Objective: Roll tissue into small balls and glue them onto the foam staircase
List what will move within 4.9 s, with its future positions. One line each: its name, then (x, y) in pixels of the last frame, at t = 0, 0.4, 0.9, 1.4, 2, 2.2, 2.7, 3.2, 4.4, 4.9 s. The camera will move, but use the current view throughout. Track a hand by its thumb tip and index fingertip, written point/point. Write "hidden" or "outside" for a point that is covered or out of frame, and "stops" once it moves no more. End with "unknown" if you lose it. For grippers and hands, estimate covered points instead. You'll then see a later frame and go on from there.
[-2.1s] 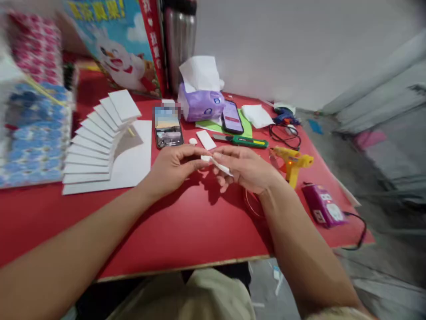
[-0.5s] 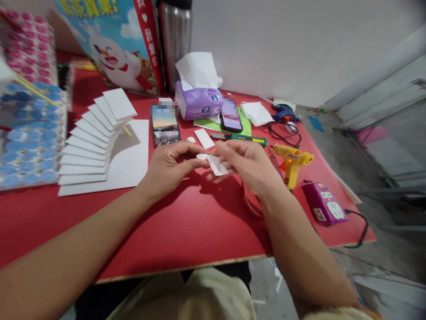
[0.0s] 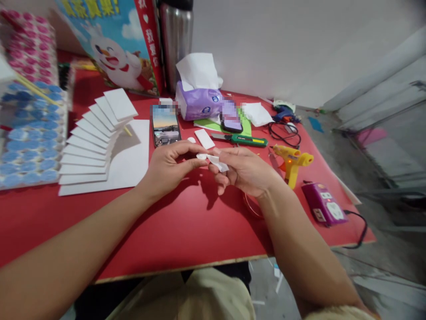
small white tissue wad: (212, 161) (204, 155) (203, 161) (205, 160) (211, 159) (206, 156) (206, 154) (204, 157) (202, 159) (212, 158)
left hand: (210, 159)/(211, 155) (208, 158)/(205, 155) (211, 167)/(202, 164) (209, 162)/(211, 159) (206, 157)/(212, 153) (207, 158)/(214, 153) (213, 157)/(210, 156) (213, 160)/(211, 153) (212, 163)/(207, 156) (213, 159)/(209, 163)
right hand: (210, 151)/(211, 162) (203, 155)/(211, 165) (211, 164)/(209, 173) (210, 162)/(210, 170) (211, 147)/(207, 159) (210, 152)/(209, 162) (210, 155)/(214, 161) (212, 161)/(211, 164) (210, 161)/(205, 166) (219, 137)/(220, 157)

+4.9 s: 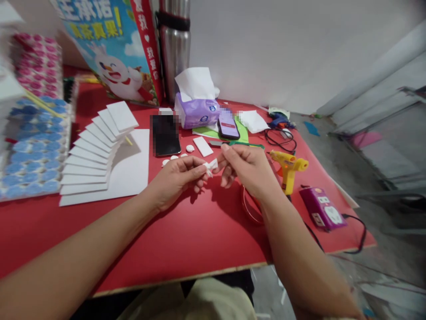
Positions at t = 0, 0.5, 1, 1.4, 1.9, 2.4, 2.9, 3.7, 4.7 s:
yellow hot glue gun: (289, 165) (289, 165) (289, 165) (289, 165) (305, 169) (264, 193) (259, 194) (258, 192) (290, 171)
left hand: (211, 167)/(207, 171) (212, 170)/(208, 173) (207, 169)/(205, 170) (209, 174)/(210, 176) (209, 170)/(205, 178) (214, 175)/(209, 175) (216, 179)/(214, 181) stops
right hand: (217, 147)/(218, 165) (211, 166)/(215, 173) (245, 176)/(249, 187) (291, 179)/(295, 183) (285, 169)/(282, 174) (247, 198)/(245, 204) (243, 199)/(244, 207) (243, 198)/(247, 212) (272, 178)/(273, 183)

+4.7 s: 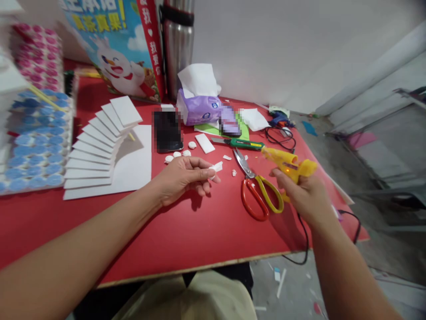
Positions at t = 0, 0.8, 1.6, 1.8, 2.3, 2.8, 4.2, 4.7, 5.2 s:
left hand: (219, 172)/(216, 178) (218, 173)/(215, 176) (219, 179)/(213, 179) (220, 180)/(214, 181) (220, 179)/(214, 181) (220, 174)/(214, 178) (223, 174)/(210, 171) (219, 173)/(214, 170) (218, 173)/(212, 170)
right hand: (273, 174)/(273, 179) (286, 181)/(291, 187) (224, 165)/(223, 169) (222, 170)/(222, 173) (221, 170)/(221, 174) (221, 170)/(220, 173) (224, 170)/(215, 171) stops

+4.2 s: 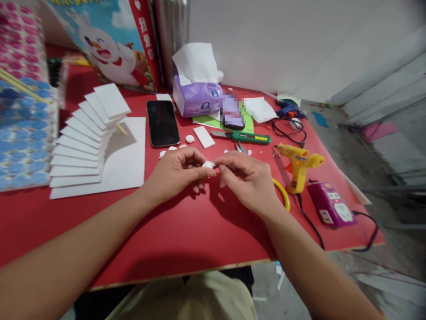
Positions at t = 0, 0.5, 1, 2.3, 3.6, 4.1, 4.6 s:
left hand: (221, 172)/(207, 168) (217, 171)/(212, 167) (216, 171)/(210, 167) (217, 168)/(210, 164) (211, 156)/(207, 159) (214, 167)/(208, 148) (217, 174)/(213, 146)

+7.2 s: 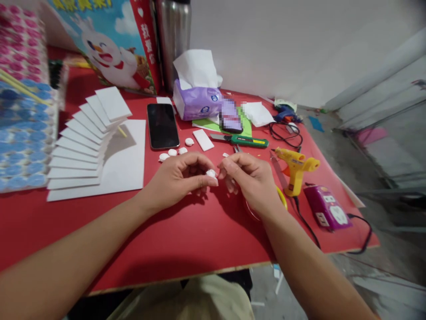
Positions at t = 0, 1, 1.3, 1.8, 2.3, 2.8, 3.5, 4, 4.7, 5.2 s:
small white tissue wad: (211, 174) (210, 173) (210, 173) (209, 172) (208, 172) (207, 183) (213, 193) (213, 177) (212, 170) (211, 167)
left hand: (221, 181)/(214, 173) (212, 165)/(205, 166) (211, 165)/(205, 167) (212, 166)/(208, 165) (211, 167)/(215, 153) (209, 177)/(228, 172) (218, 188)/(231, 181) (211, 175)/(218, 169) (210, 170)/(214, 166) (207, 169)/(210, 161)
right hand: (223, 160)/(223, 173) (218, 175)/(210, 174) (217, 176)/(208, 173) (217, 173)/(212, 172) (265, 163)/(258, 163) (222, 174)/(225, 170) (224, 170)/(222, 183) (294, 179)/(296, 181) (263, 195)/(265, 175) (261, 196)/(262, 176)

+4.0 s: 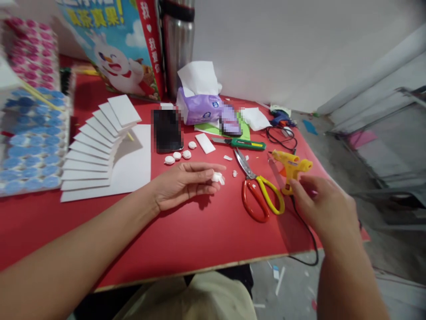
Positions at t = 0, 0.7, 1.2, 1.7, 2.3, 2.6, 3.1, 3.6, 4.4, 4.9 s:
small white tissue wad: (217, 178) (215, 171) (215, 168) (215, 168) (218, 174) (217, 173) (217, 173) (216, 174) (218, 175) (190, 147)
scissors with red and yellow handles: (254, 183) (254, 183) (260, 181) (245, 198) (239, 196) (257, 187) (254, 193) (244, 196) (254, 187) (260, 185)
left hand: (215, 176)/(221, 170) (213, 171)/(217, 167) (211, 170)/(214, 163) (211, 172)/(212, 166) (216, 177)/(217, 171) (216, 175)/(217, 169) (217, 170)/(219, 171) (216, 173)/(218, 168) (220, 175)/(217, 171) (192, 151)/(192, 148)
right hand: (289, 179)/(292, 180) (262, 194)/(263, 176) (260, 196)/(260, 177) (227, 219)/(242, 186) (225, 207)/(236, 187) (242, 194)/(251, 182) (237, 209)/(248, 182) (226, 217)/(238, 184) (244, 192)/(251, 182) (259, 189)/(260, 180)

